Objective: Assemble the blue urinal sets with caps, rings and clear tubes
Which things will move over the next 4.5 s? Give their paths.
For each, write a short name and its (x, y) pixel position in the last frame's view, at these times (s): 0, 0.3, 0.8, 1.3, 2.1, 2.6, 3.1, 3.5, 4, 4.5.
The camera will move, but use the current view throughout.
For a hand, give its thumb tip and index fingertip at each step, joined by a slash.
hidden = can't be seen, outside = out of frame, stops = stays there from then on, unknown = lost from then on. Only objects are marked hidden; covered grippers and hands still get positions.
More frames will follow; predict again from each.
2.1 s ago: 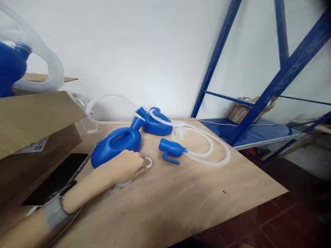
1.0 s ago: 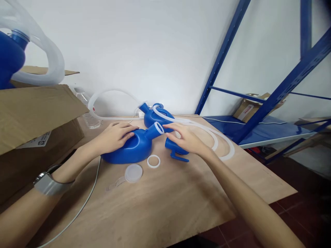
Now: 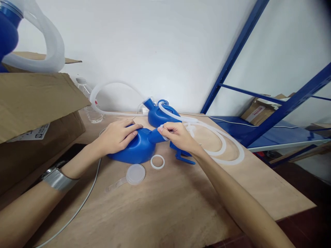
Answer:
right hand: (157, 128)/(171, 137) (158, 127)/(171, 137) (157, 146)/(171, 143) (158, 128)/(171, 141) (167, 128)/(159, 127) (166, 129)/(160, 128) (170, 139)/(168, 138) (158, 137)/(172, 144) (160, 131)/(172, 143) (180, 136)/(177, 136)

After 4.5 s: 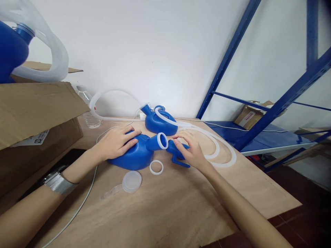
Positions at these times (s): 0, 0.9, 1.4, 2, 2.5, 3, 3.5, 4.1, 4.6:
large blue urinal bottle: (131, 152) (129, 138) stops
white plastic ring: (156, 167) (159, 169) (162, 155) (169, 159) (174, 169) (178, 157) (166, 164) (160, 163) (163, 163)
small blue urinal receiver with handle: (179, 150) (174, 158) (183, 152) (183, 165) (182, 172) (188, 160) (178, 165) (175, 165) (176, 167)
coiled clear tube: (209, 145) (209, 145) (209, 145) (209, 145) (209, 145) (209, 145) (209, 145) (208, 146) (201, 151)
left hand: (136, 139)/(141, 134) (160, 174)/(158, 167) (166, 155)/(164, 146) (167, 161)/(165, 144) (176, 175)/(173, 150) (177, 169)/(174, 147) (168, 169)/(168, 153) (163, 167)/(165, 153) (167, 168)/(167, 149)
right hand: (175, 140)/(172, 140) (171, 162)/(170, 145) (179, 157)/(180, 142) (175, 171)/(174, 152) (172, 179)/(171, 158) (180, 169)/(180, 148) (175, 165)/(170, 150) (182, 135)/(184, 134) (167, 140)/(166, 134)

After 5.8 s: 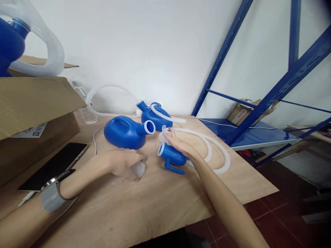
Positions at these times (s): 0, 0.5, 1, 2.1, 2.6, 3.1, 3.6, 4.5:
white plastic ring: (161, 149) (161, 149) (160, 157) hidden (130, 154) (139, 153) (138, 157) (144, 166)
small blue urinal receiver with handle: (173, 156) (173, 156) (171, 161) (150, 143) (147, 151) (152, 151) (152, 154) (157, 161)
translucent cap with strap: hidden (155, 157) (157, 159) (130, 147) (129, 154) (137, 152) (136, 156) (141, 167)
coiled clear tube: (200, 148) (197, 148) hidden (216, 157) (201, 156) (202, 156) (201, 156) hidden
right hand: (164, 129)/(168, 126) (159, 136)/(168, 125) unknown

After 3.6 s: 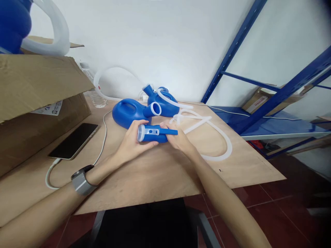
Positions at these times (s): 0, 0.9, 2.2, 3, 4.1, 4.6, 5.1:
white plastic ring: (142, 133) (147, 140) (142, 138) (134, 129) (145, 138) hidden hidden
small blue urinal receiver with handle: (156, 134) (161, 139) (158, 136) (152, 127) (159, 134) (162, 141) (159, 136)
translucent cap with strap: (141, 133) (143, 141) (139, 139) (132, 130) (143, 140) (147, 147) (143, 141)
left hand: (156, 142)/(148, 122) (158, 146)/(152, 132) (154, 145)/(148, 131) (150, 132)/(138, 124) (155, 143)/(150, 131) (150, 144)/(157, 140) (150, 142)/(151, 134)

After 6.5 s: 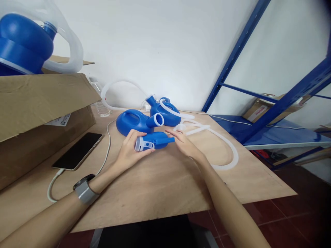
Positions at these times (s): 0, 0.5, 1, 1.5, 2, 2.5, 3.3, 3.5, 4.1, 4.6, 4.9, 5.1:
white plastic ring: (141, 143) (147, 149) (144, 148) (138, 146) (140, 142) (142, 137) (134, 139) (133, 140) (136, 147) hidden hidden hidden
small blue urinal receiver with handle: (156, 141) (160, 145) (158, 143) (156, 142) (167, 149) (160, 135) (151, 140) (150, 141) (153, 146) (157, 144) (155, 145) (155, 146)
translucent cap with strap: (139, 144) (145, 151) (142, 148) (137, 146) (149, 153) (138, 136) (132, 139) (132, 140) (135, 146) (142, 140) (140, 141) (139, 142)
left hand: (154, 148)/(147, 137) (156, 153)/(152, 141) (156, 150)/(150, 139) (155, 148)/(145, 136) (152, 150)/(160, 153) (161, 139)/(147, 134) (148, 143)/(140, 132) (149, 141)/(141, 134) (151, 146)/(142, 136) (147, 141)/(150, 135) (146, 141)/(144, 140) (147, 138)/(148, 141)
right hand: (170, 137)/(163, 133) (166, 132)/(166, 141) (173, 133)/(167, 135) (167, 141)/(165, 142) (171, 148)/(173, 151) (172, 134)/(170, 133) (167, 148)/(168, 139) (155, 155)/(152, 131) (147, 156)/(151, 137) (151, 153)/(155, 134) stops

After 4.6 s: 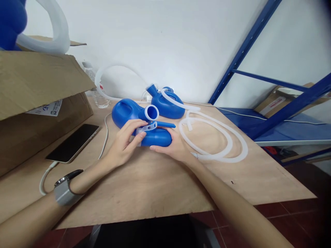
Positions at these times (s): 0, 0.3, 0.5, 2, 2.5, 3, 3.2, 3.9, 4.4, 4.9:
white plastic ring: hidden hidden hidden (132, 145) (135, 153) (136, 151) (136, 154) (138, 152) (139, 153) (143, 156)
small blue urinal receiver with handle: (156, 137) (154, 139) (154, 140) (150, 144) (153, 147) (151, 146) (152, 147) (153, 143) (154, 143) (155, 146)
translucent cap with strap: (139, 133) (137, 134) (136, 135) (131, 143) (134, 152) (134, 151) (134, 154) (136, 152) (137, 153) (141, 156)
left hand: (144, 134)/(148, 127) (144, 133)/(141, 132) (144, 131)/(146, 134) (133, 127)/(136, 138) (136, 132)/(143, 134) (146, 135)/(142, 143) (148, 138)/(144, 143) (147, 137)/(146, 134) (149, 138)/(148, 143) (153, 143)/(151, 144)
right hand: (149, 147)/(154, 126) (148, 149)/(155, 128) (147, 148)/(156, 129) (143, 155)/(151, 133) (145, 160)/(149, 134) (146, 157)/(147, 132) (144, 157)/(147, 133) (143, 144)/(151, 133) (144, 147)/(151, 132) (146, 141)/(151, 136)

